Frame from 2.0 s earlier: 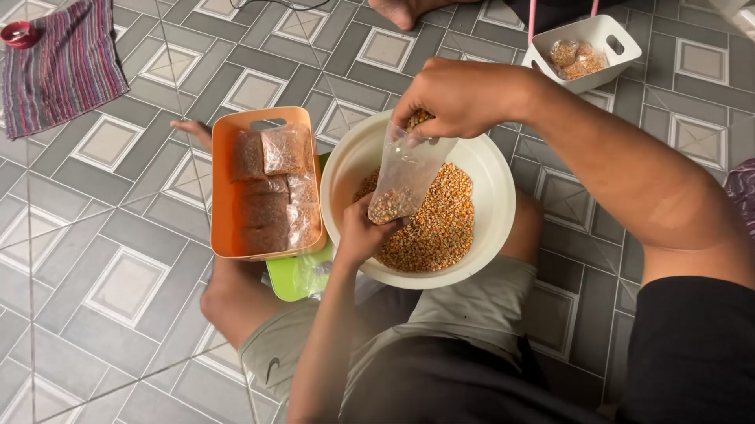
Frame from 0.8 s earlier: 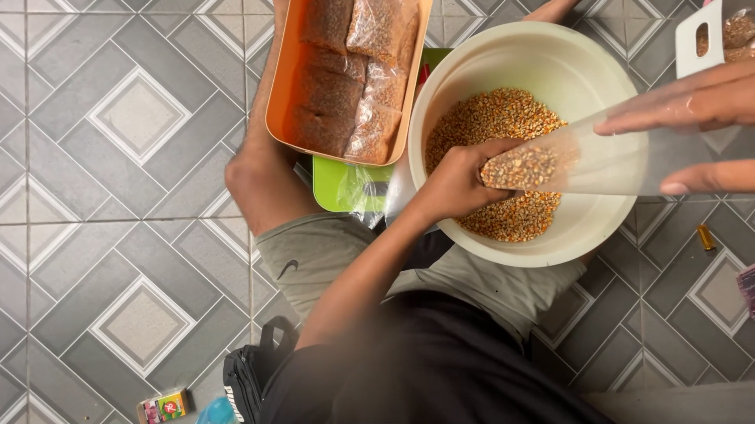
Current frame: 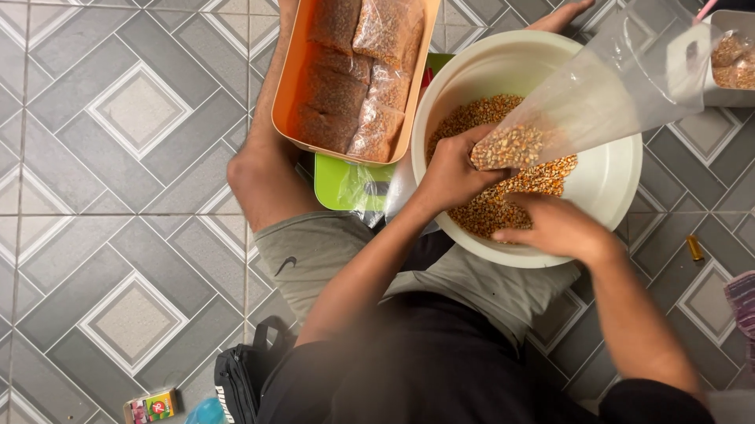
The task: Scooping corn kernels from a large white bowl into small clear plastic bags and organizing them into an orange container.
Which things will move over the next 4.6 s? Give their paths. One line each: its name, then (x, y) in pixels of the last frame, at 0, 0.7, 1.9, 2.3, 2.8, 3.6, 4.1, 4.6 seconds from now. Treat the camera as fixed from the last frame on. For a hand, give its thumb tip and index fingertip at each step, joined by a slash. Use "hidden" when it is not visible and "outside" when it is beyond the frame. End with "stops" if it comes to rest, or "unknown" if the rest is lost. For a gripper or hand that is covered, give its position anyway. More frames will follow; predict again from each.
clear plastic bag of corn kernels: (584, 97) (582, 106) (581, 115) (562, 127) (551, 125) (554, 147) (552, 147) (518, 98)
left hand: (517, 172)/(511, 127) (514, 171)/(508, 126) (513, 179)/(511, 136) (517, 179)/(515, 139) (516, 181)/(514, 140) (512, 190)/(517, 150) (527, 201)/(522, 148) (516, 180)/(510, 134)
right hand: (491, 231)/(505, 199) (516, 215)/(503, 206) (721, 73)/(701, 51) (629, 97)/(607, 83) (608, 99)/(581, 84) (619, 162)/(554, 128) (626, 156)/(527, 156) unknown

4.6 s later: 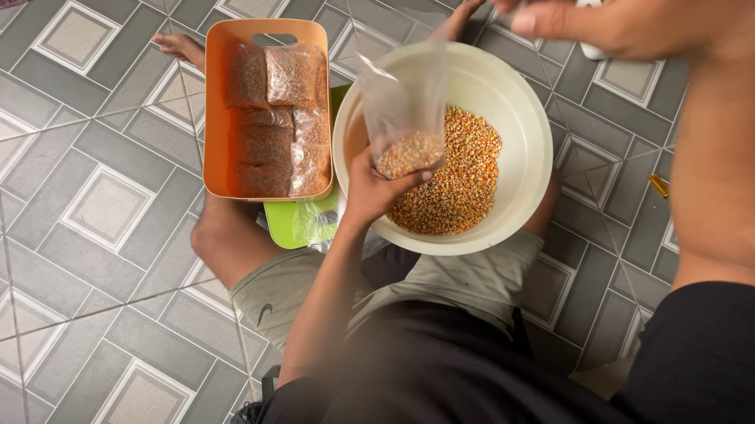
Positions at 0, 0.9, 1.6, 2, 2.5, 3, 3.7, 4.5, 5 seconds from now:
clear plastic bag of corn kernels: (405, 108) (357, 98) (418, 106) (442, 110) (430, 123) (445, 133) (457, 108) (399, 101) (436, 106)
left hand: (427, 179)/(413, 140) (415, 170)/(393, 127) (429, 175)/(409, 138) (433, 179)/(419, 144) (434, 180)/(417, 148) (436, 189)/(419, 141) (433, 183)/(414, 141) (417, 166)/(389, 135) (428, 174)/(407, 140)

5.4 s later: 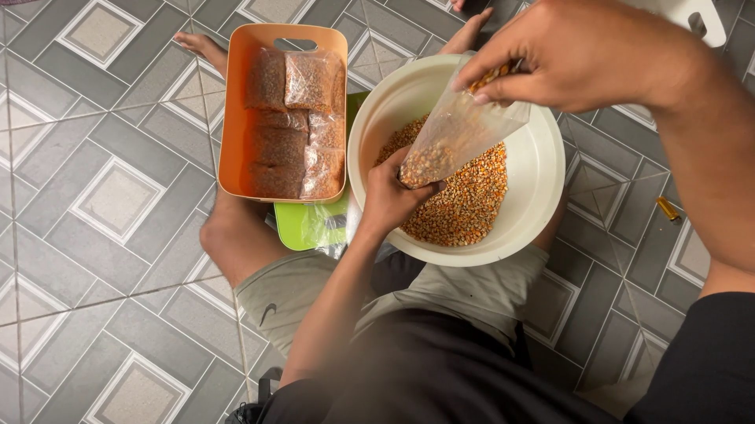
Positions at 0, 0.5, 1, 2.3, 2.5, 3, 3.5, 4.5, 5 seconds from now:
clear plastic bag of corn kernels: (458, 130) (451, 139) (435, 116) (467, 121) (470, 123) (477, 125) (469, 137) (419, 146) (382, 295)
left hand: (444, 187)/(424, 147) (444, 188)/(426, 149) (439, 181)/(418, 147) (442, 187)/(426, 147) (442, 189)/(424, 146) (443, 192)/(428, 151) (446, 193)/(432, 152) (442, 216)/(427, 169) (430, 341)/(426, 287)
right hand: (488, 90)/(459, 88) (472, 120)/(441, 99) (492, 174)/(491, 125) (530, 150)/(518, 137) (539, 131)/(522, 109) (566, 86)/(543, 63) (509, 105)/(486, 89) (550, 164)/(546, 114) (535, 294)/(487, 241)

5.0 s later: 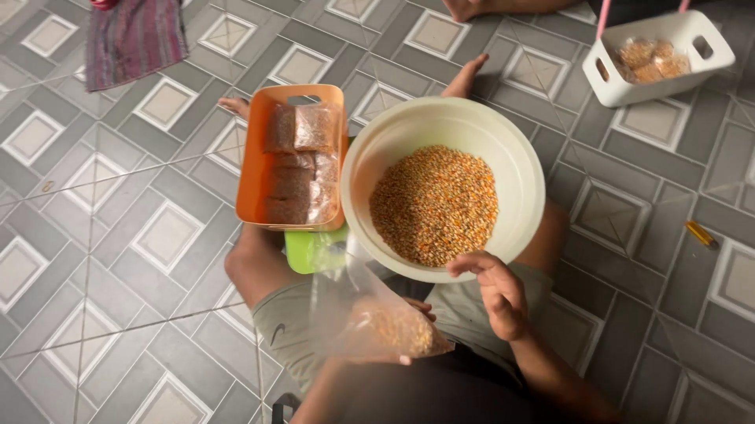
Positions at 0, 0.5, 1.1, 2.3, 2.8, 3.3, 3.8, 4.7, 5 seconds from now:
clear plastic bag of corn kernels: (366, 312) (433, 308) (385, 276) (410, 298) (410, 302) (407, 322) (410, 305) (405, 193) (430, 189)
left hand: (411, 359)/(408, 305) (419, 353)/(417, 317) (409, 330)/(400, 297) (408, 344)/(401, 316) (402, 341)/(399, 307) (402, 345)/(401, 306) (401, 339)/(397, 309) (418, 241)/(404, 212) (429, 243)/(417, 213)
right hand: (496, 307)/(458, 259) (433, 318)/(420, 314) (461, 330)/(448, 242) (448, 315)/(461, 267) (469, 290)/(467, 286) (434, 340)/(398, 317) (463, 279)/(440, 250) (469, 209)/(455, 205) (481, 136)/(473, 129)

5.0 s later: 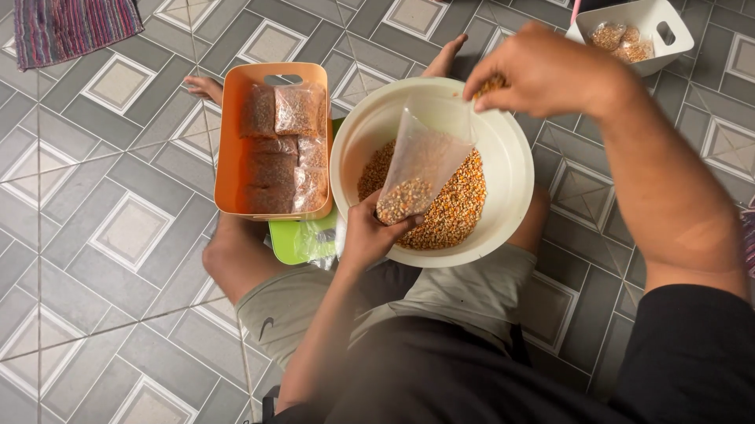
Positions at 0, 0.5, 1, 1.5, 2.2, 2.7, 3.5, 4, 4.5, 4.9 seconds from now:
clear plastic bag of corn kernels: (422, 167) (423, 172) (414, 179) (427, 195) (448, 178) (451, 163) (451, 149) (385, 137) (390, 143) (399, 145)
left hand: (423, 222)/(409, 192) (421, 221)/(406, 191) (419, 223)/(403, 193) (423, 242)/(400, 175) (428, 224)/(415, 175) (424, 220)/(394, 156) (424, 215)/(410, 171) (411, 201)/(393, 166) (414, 206)/(396, 171) (417, 206)/(400, 173)
right hand: (477, 110)/(467, 103) (413, 144)/(398, 143) (426, 153)/(402, 150) (454, 203)/(401, 179) (484, 187)/(422, 159) (494, 180)/(428, 145) (507, 104)/(462, 80) (432, 230)/(417, 200) (447, 219)/(441, 216) (470, 131)/(457, 127)

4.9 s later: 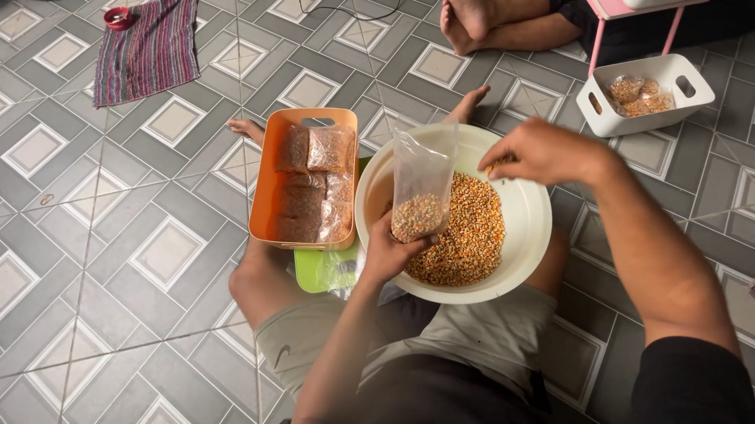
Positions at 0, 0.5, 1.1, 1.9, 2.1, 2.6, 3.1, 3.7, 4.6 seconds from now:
clear plastic bag of corn kernels: (422, 185) (450, 190) (446, 189) (432, 193) (435, 196) (448, 185) (458, 186) (455, 196) (451, 196)
right hand: (489, 175)/(478, 171) (459, 141)/(441, 130) (470, 153)/(450, 138) (453, 275)/(443, 248) (461, 269)/(449, 259) (495, 174)/(483, 156) (467, 153)/(451, 139) (468, 167)/(444, 152) (494, 143)/(480, 116)

